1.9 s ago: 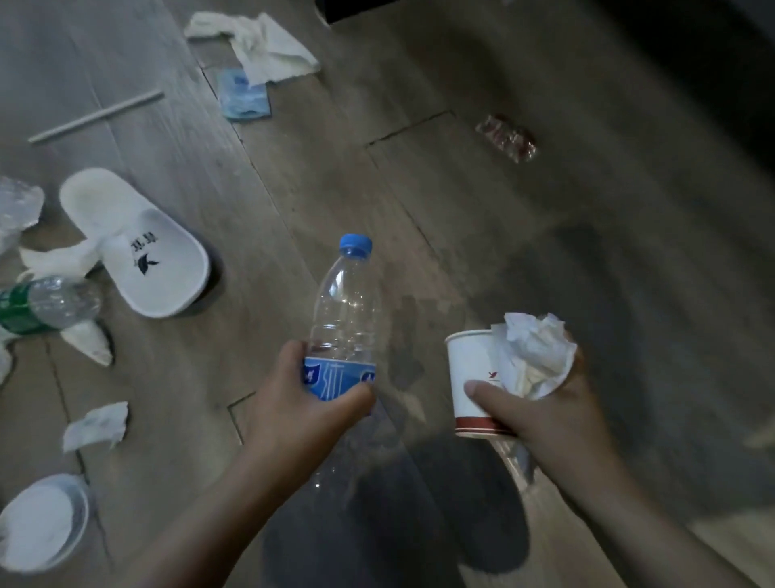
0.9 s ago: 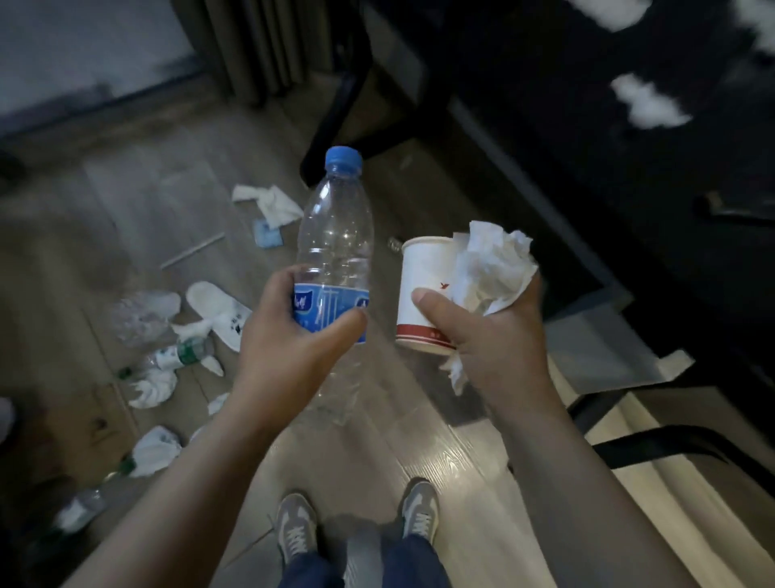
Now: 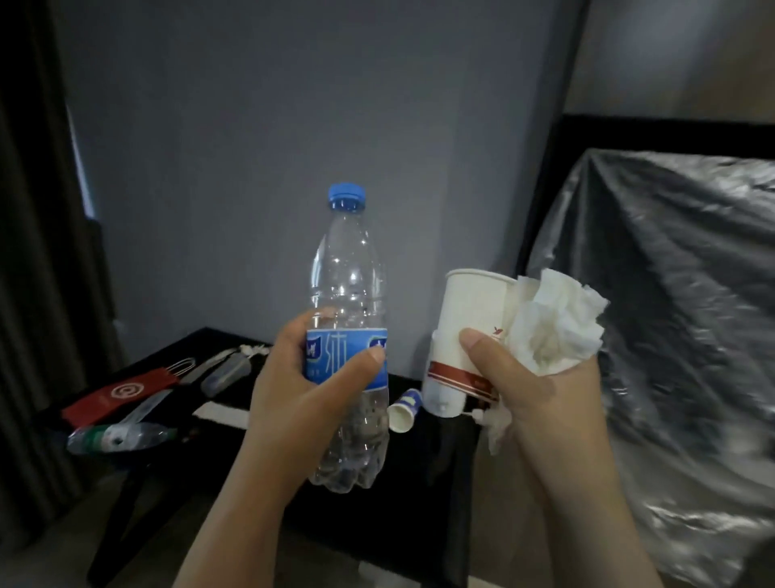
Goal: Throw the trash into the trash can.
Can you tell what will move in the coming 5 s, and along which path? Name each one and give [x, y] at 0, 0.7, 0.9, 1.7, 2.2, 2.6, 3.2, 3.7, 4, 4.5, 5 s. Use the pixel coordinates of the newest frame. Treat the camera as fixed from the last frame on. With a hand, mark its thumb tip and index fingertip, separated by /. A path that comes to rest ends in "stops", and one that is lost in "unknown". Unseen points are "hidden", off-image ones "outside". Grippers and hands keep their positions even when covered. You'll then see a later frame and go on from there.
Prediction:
clear water bottle with blue label: [348, 339] outside outside outside outside outside outside outside outside outside outside
paper cup with crumpled tissues: [509, 335] hidden hidden outside hidden outside hidden outside outside outside outside
left hand: [381, 364]/[351, 326] outside outside outside outside outside outside outside outside outside outside

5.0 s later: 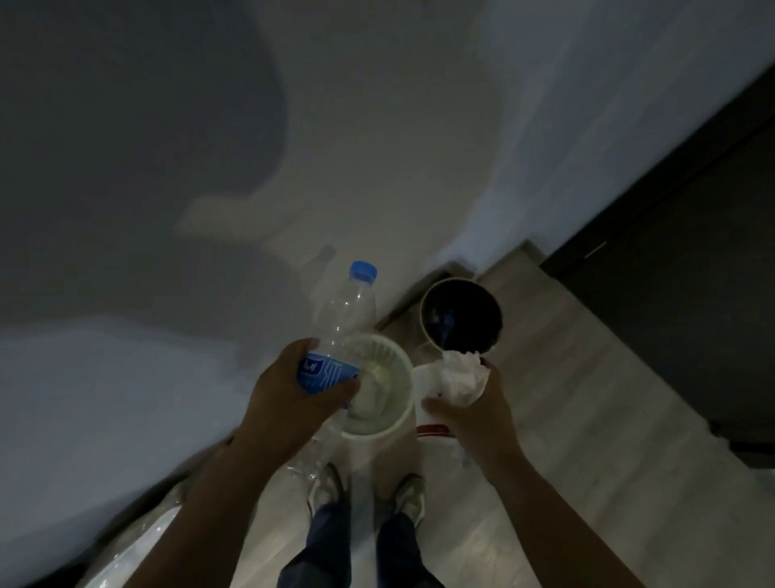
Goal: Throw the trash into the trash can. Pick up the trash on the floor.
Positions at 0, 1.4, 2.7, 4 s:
clear water bottle with blue label: [331, 361] [336, 377] [463, 318] hidden
paper cup with crumpled tissues: [448, 388] [374, 366] [417, 375] hidden
left hand: [353, 381]/[321, 340] [347, 392]/[334, 379] [452, 350]/[445, 338] unknown
right hand: [425, 399]/[467, 359] [382, 386]/[394, 366] [494, 406]/[501, 397] unknown

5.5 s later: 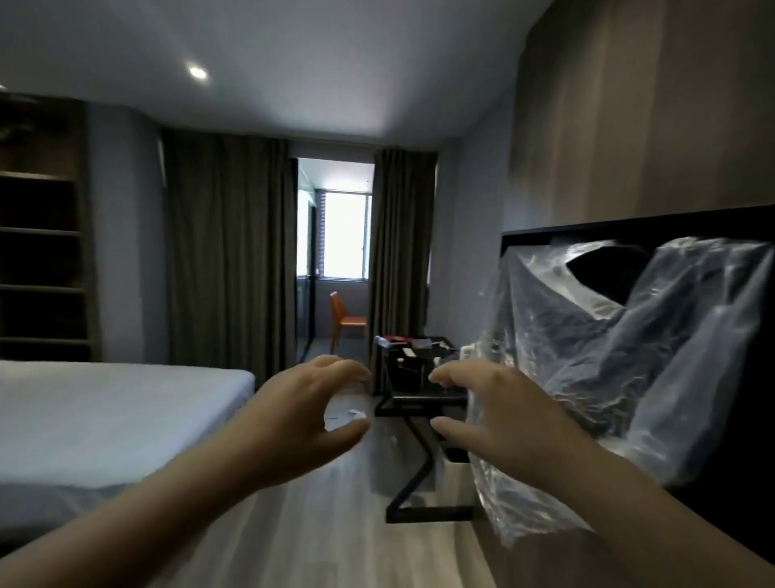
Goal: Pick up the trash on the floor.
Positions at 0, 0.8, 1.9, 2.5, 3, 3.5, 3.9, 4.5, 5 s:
left hand: [379, 424]/[384, 370] [309, 352]/[308, 334] [279, 328]/[278, 321] [274, 332]/[272, 328] [264, 331]/[262, 329] [269, 339]/[267, 338] [272, 358]/[269, 359] [263, 402]/[259, 404] [245, 451]/[242, 452]
right hand: [429, 418]/[422, 371] [351, 348]/[348, 331] [303, 332]/[303, 326] [298, 331]/[297, 329] [286, 333]/[284, 332] [289, 340]/[286, 340] [291, 353]/[288, 354] [282, 392]/[280, 393] [261, 438]/[257, 438]

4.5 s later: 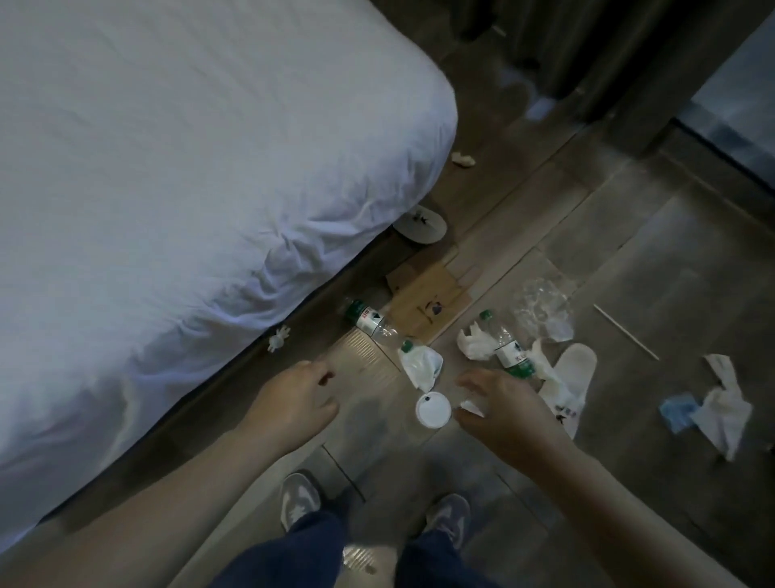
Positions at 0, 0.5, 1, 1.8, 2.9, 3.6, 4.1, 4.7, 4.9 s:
large crumpled white tissue: [421, 366] [421, 366] [421, 366] [421, 366] [421, 366] [421, 366] [421, 366] [426, 389] [421, 391]
small twisted white tissue scrap: [279, 338] [279, 338] [291, 339] [374, 389] hidden hidden hidden hidden hidden
left hand: [340, 396]/[338, 371] [322, 364]/[320, 353] [296, 345]/[289, 327] [380, 382]/[386, 368] [420, 418]/[422, 364] [446, 425]/[431, 366] [442, 419]/[431, 366] [404, 421]/[426, 374] [408, 408]/[420, 378]
right hand: [455, 407]/[454, 375] [369, 367]/[366, 348] [368, 378]/[360, 361] [426, 379]/[426, 362] [454, 398]/[455, 375] [477, 402]/[481, 383] [477, 406]/[481, 387] stops

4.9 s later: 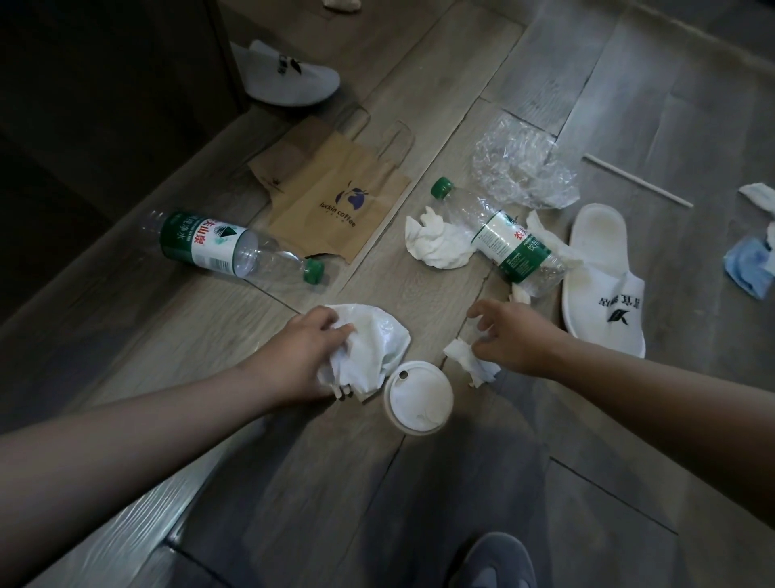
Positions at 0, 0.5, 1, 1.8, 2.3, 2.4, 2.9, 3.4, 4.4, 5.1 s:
clear water bottle with green label: [499, 238] [499, 238] [499, 238] [499, 238] [499, 238] [499, 238] [497, 237] [496, 238] [471, 82] [466, 201]
white plastic cup lid: [419, 398] [419, 398] [419, 398] [419, 398] [419, 398] [419, 398] [410, 378] [404, 370] [321, 164] [285, 353]
large crumpled white tissue: [367, 348] [384, 323] [366, 289] [380, 321] [380, 316] [383, 321] [392, 324] [393, 320] [274, 60] [222, 200]
left hand: [347, 386]/[358, 322] [389, 351]/[361, 354] [458, 402]/[398, 297] [451, 411]/[406, 342] [447, 425]/[406, 299] [450, 433]/[413, 310] [429, 413]/[410, 329] [425, 404]/[407, 325] [338, 132]/[278, 62] [300, 287]/[238, 221]
right hand: [473, 344]/[465, 309] [474, 340]/[469, 303] [482, 343]/[478, 306] [490, 342]/[486, 307] [492, 338]/[489, 303] [495, 337]/[492, 303] [525, 273]/[527, 241] [517, 288]/[535, 236] [486, 5]/[530, 4] [465, 175]/[498, 89]

